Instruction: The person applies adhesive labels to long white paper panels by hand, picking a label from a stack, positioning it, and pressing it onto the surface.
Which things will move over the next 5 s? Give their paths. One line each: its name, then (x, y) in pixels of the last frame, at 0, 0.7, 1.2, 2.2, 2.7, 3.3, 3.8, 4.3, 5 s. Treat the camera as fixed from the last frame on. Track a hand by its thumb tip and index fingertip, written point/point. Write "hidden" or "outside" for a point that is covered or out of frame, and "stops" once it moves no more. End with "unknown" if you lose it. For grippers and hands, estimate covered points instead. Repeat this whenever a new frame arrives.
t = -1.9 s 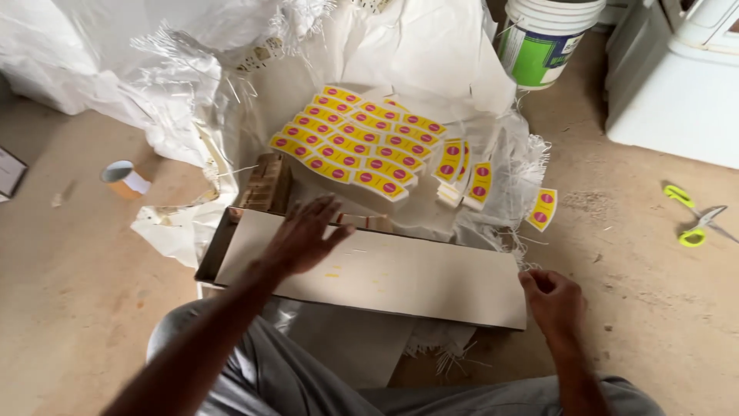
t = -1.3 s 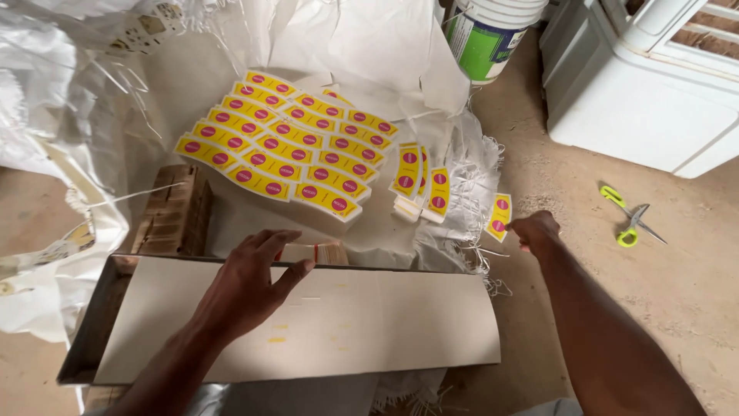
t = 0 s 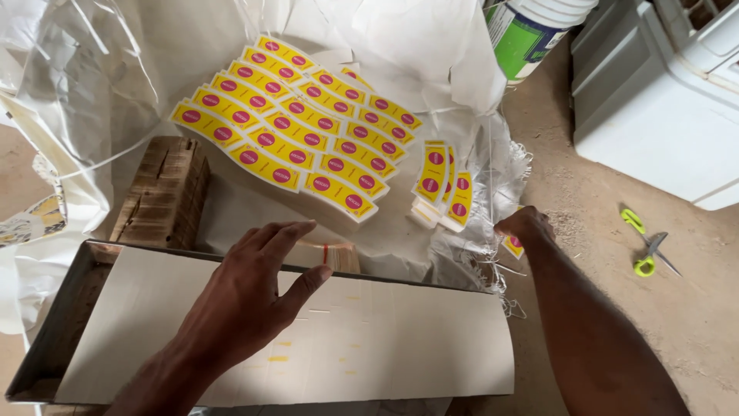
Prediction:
single yellow label: (514, 240) (515, 245) (515, 241) (523, 236) (524, 236) (523, 237) (520, 233) (522, 171) (463, 205)
left hand: (325, 275)/(308, 226) (323, 273)/(304, 219) (322, 276)/(301, 220) (323, 272)/(303, 215) (322, 274)/(303, 217) (325, 269)/(301, 213) (332, 284)/(321, 230) (334, 284)/(324, 237) (326, 284)/(314, 231)
right hand: (498, 229)/(521, 225) (505, 235)/(524, 227) (510, 238)/(521, 238) (511, 240)/(531, 240) (513, 233)/(537, 239) (511, 231)/(546, 230) (514, 218)/(541, 222) (522, 180)/(534, 174) (464, 202)/(482, 211)

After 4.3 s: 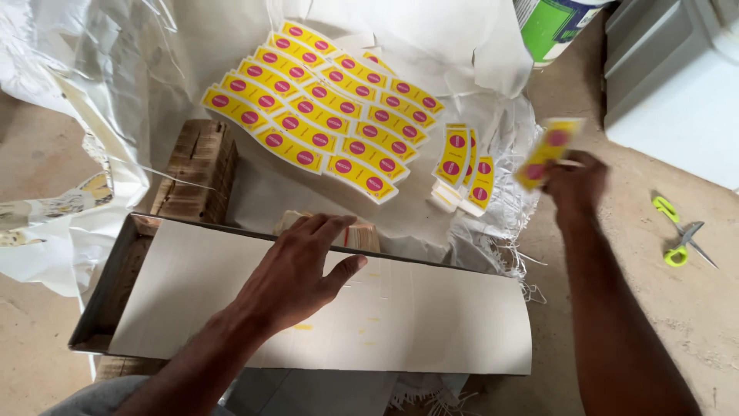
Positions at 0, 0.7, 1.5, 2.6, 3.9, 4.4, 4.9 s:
single yellow label: (547, 154) (485, 190) hidden hidden hidden hidden hidden
thick stack of yellow labels: (482, 184) (482, 184) (501, 192) outside outside outside outside
left hand: (362, 264)/(352, 219) (355, 263)/(342, 214) (355, 259)/(343, 211) outside outside outside outside
right hand: (548, 163)/(560, 156) (487, 186)/(505, 196) (505, 185)/(513, 191) outside unknown

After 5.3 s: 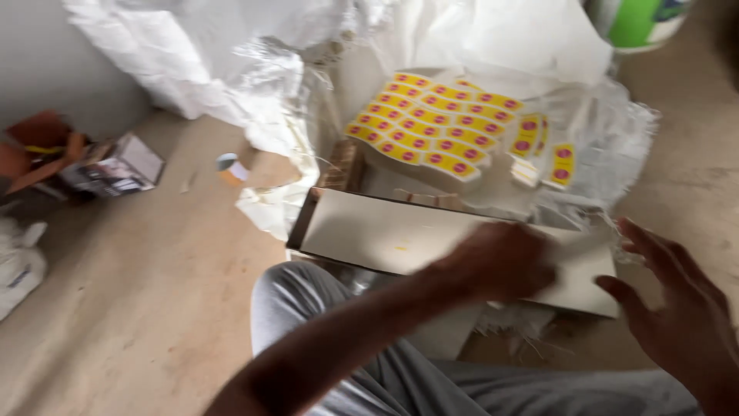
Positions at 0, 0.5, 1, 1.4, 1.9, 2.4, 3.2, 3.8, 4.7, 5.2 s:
long metal tray packed with labels: (450, 250) (450, 250) (450, 250) (450, 250) (450, 250) (450, 250) (450, 250) (443, 259) (551, 298) (573, 304)
thick stack of yellow labels: (566, 248) (310, 218) (309, 214) (307, 213) (310, 211) hidden hidden hidden hidden hidden
left hand: (542, 275)/(525, 266) (310, 203)/(296, 199) (321, 210)/(301, 210) (320, 214)/(293, 203) (320, 216)/(296, 200) (321, 195)/(322, 186) (321, 194)/(319, 190) (329, 205)/(298, 211) (428, 251)/(392, 255) (434, 264)/(402, 240)
right hand: (607, 281)/(629, 228) (631, 266)/(653, 268) (600, 276)/(624, 277) (600, 280)/(623, 284) (603, 281)/(623, 286) (593, 287)/(613, 294) (602, 286)/(616, 288) (582, 276)/(590, 290) (733, 286)/outside unknown

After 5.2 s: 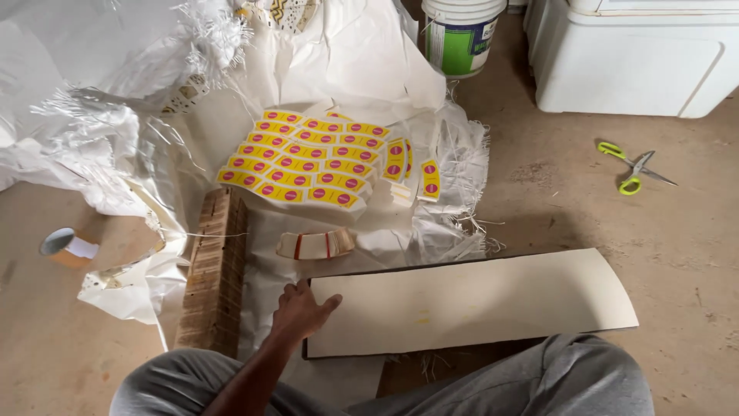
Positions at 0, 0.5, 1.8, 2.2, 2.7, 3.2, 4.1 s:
long metal tray packed with labels: (464, 305) (457, 299) (444, 297) stops
stack of yellow labels: (430, 179) (430, 179) (425, 171) (423, 169) (466, 210) (487, 322) (407, 285)
left hand: (339, 300)/(301, 282) (332, 293)/(297, 290) (342, 288)/(309, 270) (341, 285)/(308, 269) (346, 280)/(324, 255) (392, 298)/(382, 271) (403, 309)/(398, 267)

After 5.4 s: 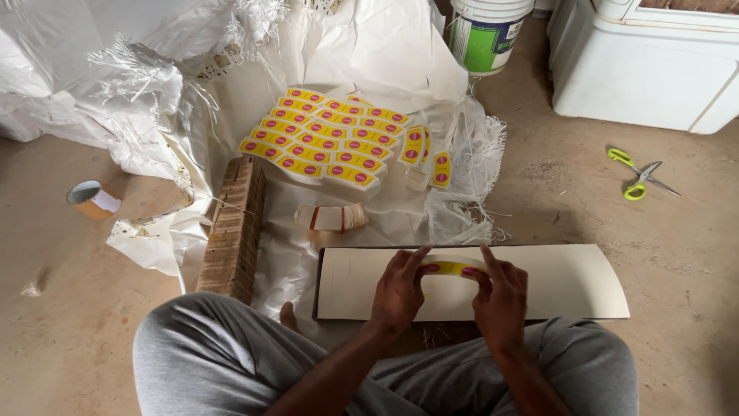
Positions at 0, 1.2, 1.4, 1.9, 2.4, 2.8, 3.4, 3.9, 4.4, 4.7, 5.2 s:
stack of yellow labels: (451, 267) (444, 273) (443, 272) (469, 268) (474, 272) (519, 275) (607, 345) (608, 374) (603, 367) (639, 300) (625, 263)
left hand: (423, 272)/(430, 246) (413, 280)/(426, 259) (420, 281)/(426, 256) (441, 271)/(449, 252) (447, 274)/(454, 259) (492, 297)/(507, 275) (588, 356)/(602, 312) (587, 363)/(595, 326) (585, 352)/(603, 335) (604, 276)/(630, 275) (604, 250)/(625, 245)
right hand: (480, 277)/(481, 248) (466, 279)/(461, 260) (465, 280)/(464, 258) (480, 275)/(488, 253) (486, 281)/(494, 258) (528, 275)/(509, 288) (633, 389)/(625, 342) (618, 409)/(650, 378) (633, 403)/(646, 377) (669, 325)/(666, 308) (633, 281)/(637, 269)

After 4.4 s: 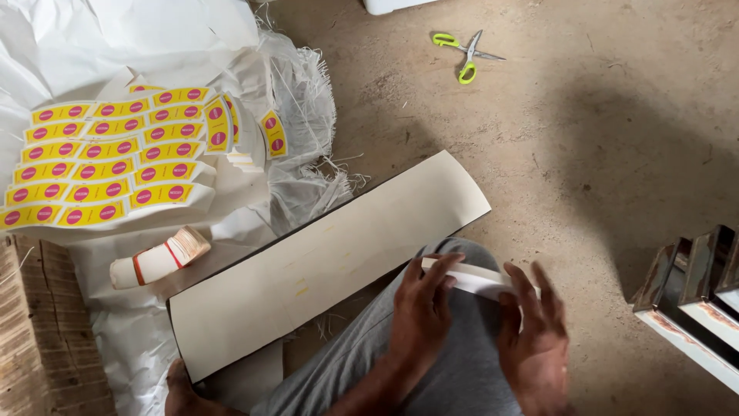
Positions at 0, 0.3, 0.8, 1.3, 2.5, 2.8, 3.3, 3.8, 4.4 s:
stack of yellow labels: (473, 278) (480, 201) (464, 165) (497, 163) (472, 165) (469, 169) (478, 155) (468, 176) (460, 181)
left hand: (450, 277)/(460, 252) (444, 192)/(464, 181) (442, 160)/(456, 148) (454, 173)/(463, 160) (436, 197)/(466, 187) (436, 198)/(465, 187) (435, 202)/(466, 190) stops
right hand: (508, 294)/(510, 267) (511, 213)/(505, 197) (475, 180)/(476, 165) (510, 168)/(514, 154) (480, 172)/(488, 160) (475, 177)/(483, 164) (495, 157)/(499, 152) (472, 181)/(481, 170) (464, 189)/(470, 187)

